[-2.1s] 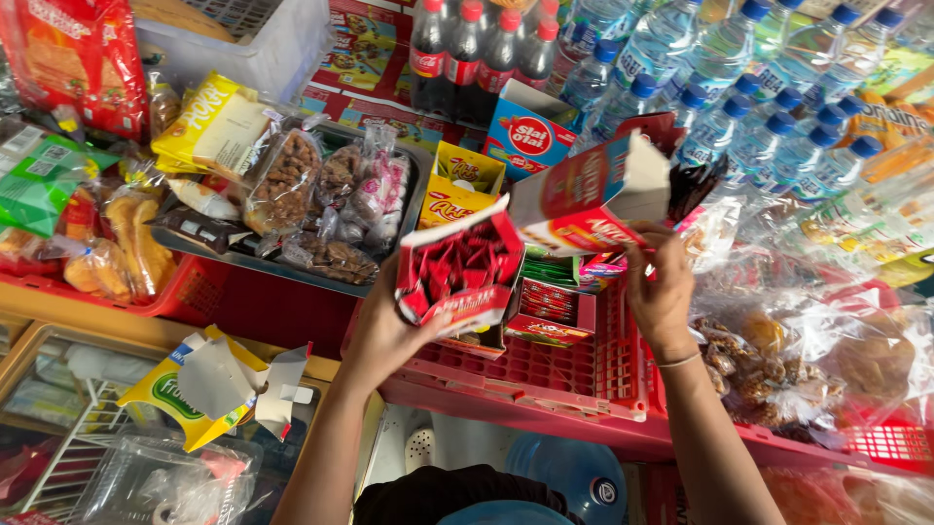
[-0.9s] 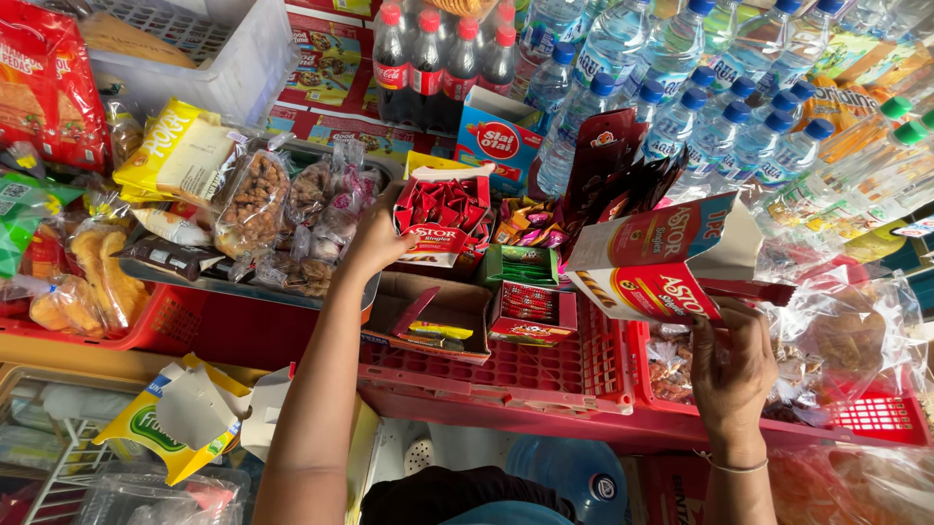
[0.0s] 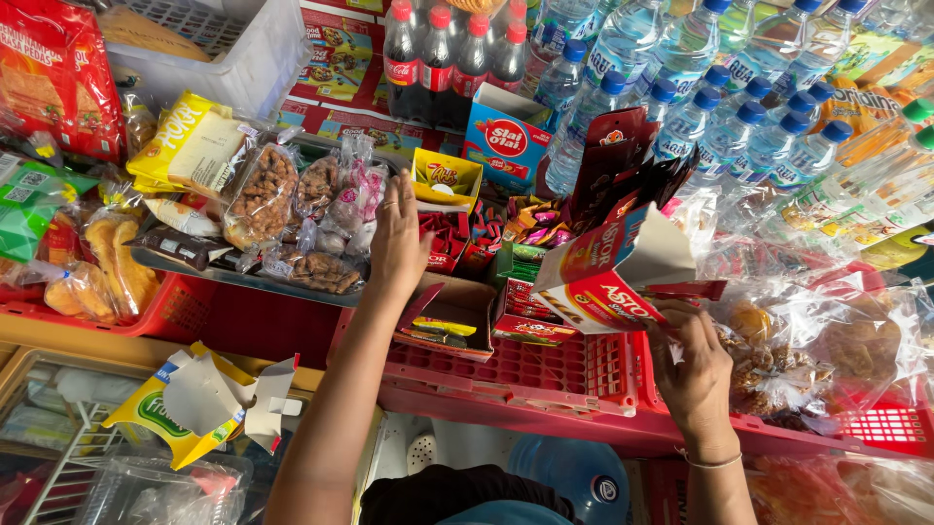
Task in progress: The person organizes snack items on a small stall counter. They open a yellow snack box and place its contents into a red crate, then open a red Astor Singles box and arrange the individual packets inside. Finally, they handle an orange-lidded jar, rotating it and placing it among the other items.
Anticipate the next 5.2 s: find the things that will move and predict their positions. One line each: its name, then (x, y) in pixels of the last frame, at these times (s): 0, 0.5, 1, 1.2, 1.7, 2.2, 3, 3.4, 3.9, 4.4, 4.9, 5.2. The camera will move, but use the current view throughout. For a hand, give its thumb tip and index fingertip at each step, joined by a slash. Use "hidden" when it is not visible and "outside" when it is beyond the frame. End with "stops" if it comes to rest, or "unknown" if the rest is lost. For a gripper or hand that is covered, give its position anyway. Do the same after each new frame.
tall red and white Astor Singles box: (613, 274) (513, 321) (483, 342) (472, 357) (416, 346) (355, 338) (358, 340) (356, 347) (354, 345) (368, 341) (385, 334) (391, 322)
bunch of red wafer packets: hidden (534, 317) (515, 273) (507, 255) (488, 209) (404, 231) (398, 247) (412, 225) (390, 221) (411, 220) (414, 232) hidden
colourful snack stick packet: hidden (525, 333) (479, 346) (462, 350) (422, 361) (360, 347) (366, 342) (364, 350) (359, 350) (375, 346) (390, 340) (402, 319)
left hand: (435, 232)/(399, 168) (507, 372)/(476, 294) (481, 376)/(449, 312) (484, 399)/(449, 327) (413, 393)/(364, 332) (361, 377)/(313, 321) (369, 376)/(309, 323) (369, 382)/(304, 332) (369, 378)/(301, 331) (381, 375)/(318, 324) (394, 372)/(334, 316) (388, 350)/(325, 301)
right hand: (653, 327)/(659, 314) (570, 343)/(570, 315) (507, 349)/(502, 309) (487, 375)/(473, 345) (496, 207)/(497, 200) (403, 245)/(408, 229) (398, 247)/(400, 236) (402, 236)/(412, 228) (392, 230)/(396, 223) (401, 232)/(419, 229) (404, 243)/(415, 233) (421, 221)/(425, 210)

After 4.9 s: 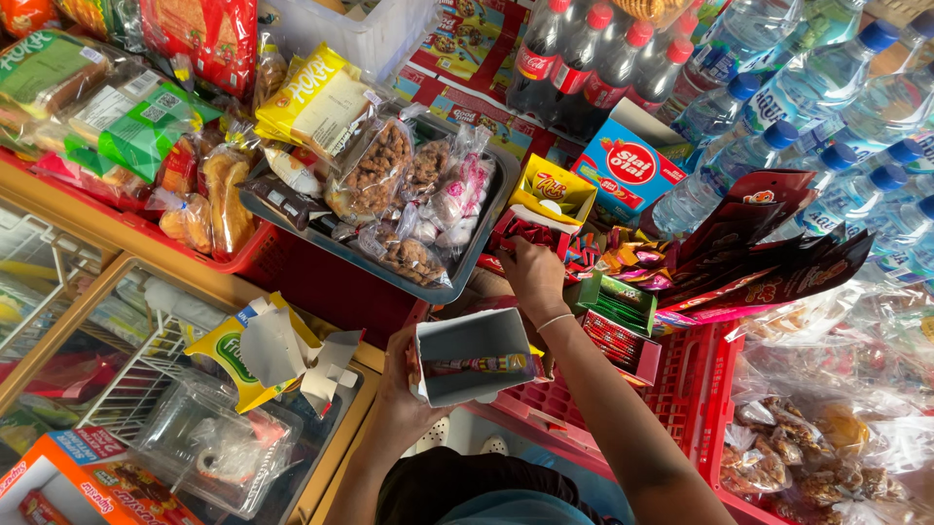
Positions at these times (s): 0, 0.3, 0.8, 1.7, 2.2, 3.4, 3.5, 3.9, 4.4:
tall red and white Astor Singles box: (473, 357) (486, 351) (517, 358) (479, 344) (445, 344) (393, 333) (313, 362) (76, 397) (101, 356)
colourful snack stick packet: (477, 365) (497, 351) (552, 297) (624, 226) (622, 237) hidden hidden hidden hidden
left hand: (473, 399)/(427, 325) (472, 375)/(428, 314) (503, 387)/(480, 324) (481, 383)/(432, 319) (453, 379)/(391, 325) (413, 379)/(381, 356) (349, 400)/(318, 381) (70, 418)/outside (82, 358)/(16, 367)
right hand: (499, 251)/(512, 242) (537, 246)/(543, 234) (534, 373)/(549, 363) (625, 222)/(622, 220) (577, 261)/(583, 266) (463, 372)/(440, 297) (426, 359)/(399, 319) (258, 393)/(233, 358) (147, 384)/(118, 336)

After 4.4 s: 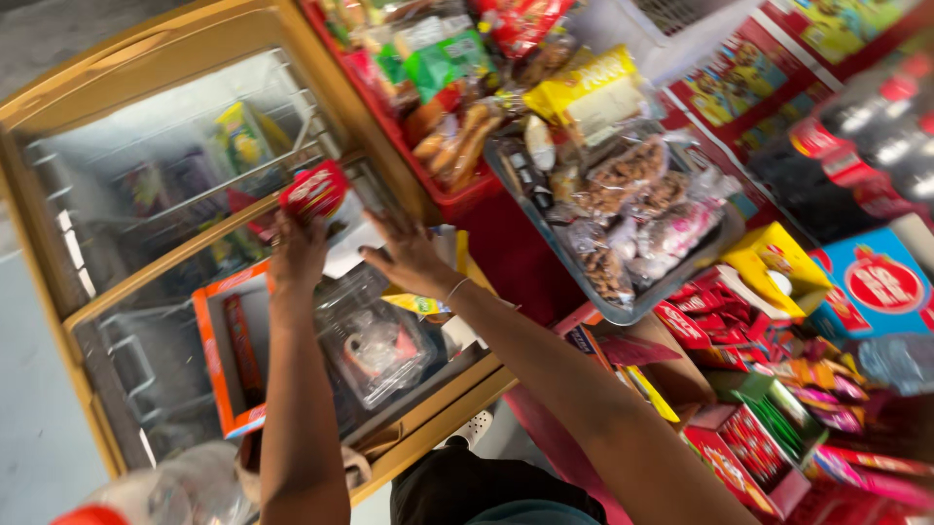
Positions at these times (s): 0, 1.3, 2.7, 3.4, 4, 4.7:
yellow Frutivit box: (435, 277) hidden hidden hidden hidden (657, 367)
left hand: (322, 210)/(280, 194) outside outside outside outside outside/(812, 447)
right hand: (358, 254)/(360, 208) outside outside outside outside outside

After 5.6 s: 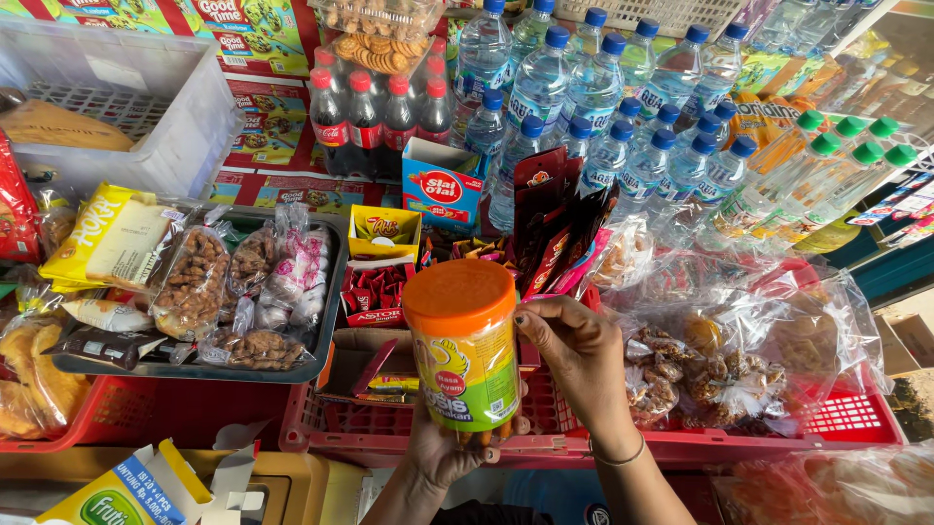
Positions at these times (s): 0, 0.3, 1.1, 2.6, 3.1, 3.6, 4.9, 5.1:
orange-lidded sausage jar: (466, 353) (465, 351) (459, 371) (473, 347) (484, 354) (509, 345) (523, 373) (523, 371)
left hand: (424, 364)/(521, 382) (425, 362)/(511, 370) (431, 374)/(511, 385) (409, 354)/(408, 314) (405, 346)/(423, 317) (434, 382)/(481, 355) (510, 357)/(524, 330) (506, 360)/(520, 334)
right hand: (525, 319)/(519, 311) (524, 323)/(521, 320) (513, 315)/(519, 306) (508, 346)/(527, 278) (514, 392)/(517, 315) (562, 366)/(580, 260) (540, 364)/(565, 286) (532, 362)/(568, 289)

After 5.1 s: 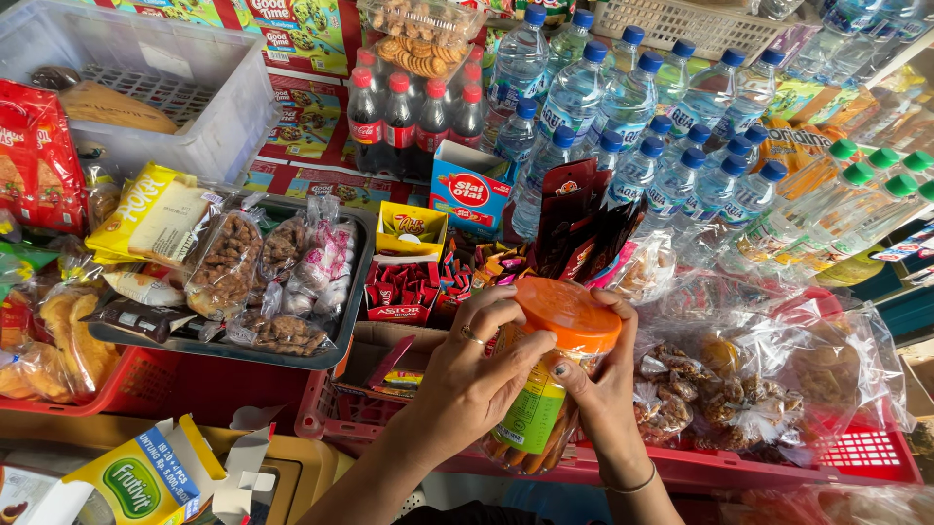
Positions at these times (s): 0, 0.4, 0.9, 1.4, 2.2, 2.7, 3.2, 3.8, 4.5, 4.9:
orange-lidded sausage jar: (547, 372) (558, 363) (563, 361) (557, 348) (555, 351) (553, 355) (554, 361) (554, 357) (558, 370) (561, 367)
left hand: (531, 359)/(548, 334) (536, 356)/(544, 334) (540, 351)/(541, 340) (520, 346)/(529, 277) (509, 352)/(530, 281) (511, 355)/(533, 290) (510, 355)/(537, 291) (505, 352)/(533, 306) (526, 364)/(531, 345) (524, 365)/(526, 346)
right hand: (557, 364)/(595, 295) (551, 363)/(606, 302) (546, 366)/(611, 310) (528, 374)/(607, 314) (522, 376)/(599, 316) (520, 380)/(595, 322) (532, 387)/(604, 323) (515, 388)/(589, 334) (563, 382)/(605, 311) (544, 378)/(606, 314)

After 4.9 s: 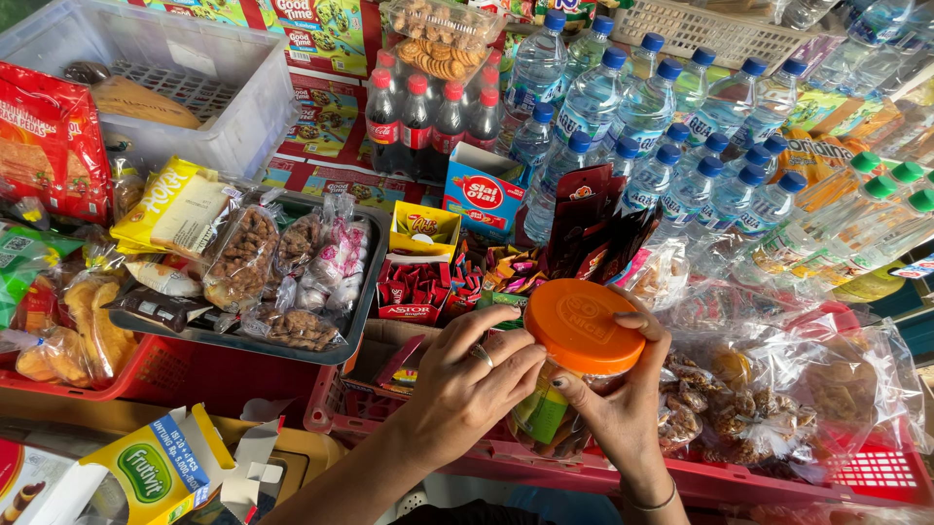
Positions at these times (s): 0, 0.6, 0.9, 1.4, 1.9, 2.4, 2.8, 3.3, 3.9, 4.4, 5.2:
orange-lidded sausage jar: (574, 367) (567, 366) (565, 368) (564, 387) (494, 348) (494, 374) (478, 354) (494, 376) stops
left hand: (536, 365)/(539, 345) (524, 349)/(525, 343) (538, 378)/(533, 340) (508, 395)/(527, 304) (525, 415)/(494, 340) (485, 371)/(456, 316) (500, 421)/(482, 344) (486, 431)/(487, 339) (501, 426)/(470, 314) (505, 423)/(470, 320) (510, 416)/(475, 325)
right hand: (556, 379)/(620, 318) (539, 373)/(609, 321) (551, 373)/(608, 322) (610, 389)/(624, 311) (570, 353)/(568, 332) (566, 373)/(565, 371) (557, 355)/(555, 342) (553, 359)/(559, 333) (560, 362)/(563, 340) (555, 350)/(567, 342) (553, 349)/(557, 326)

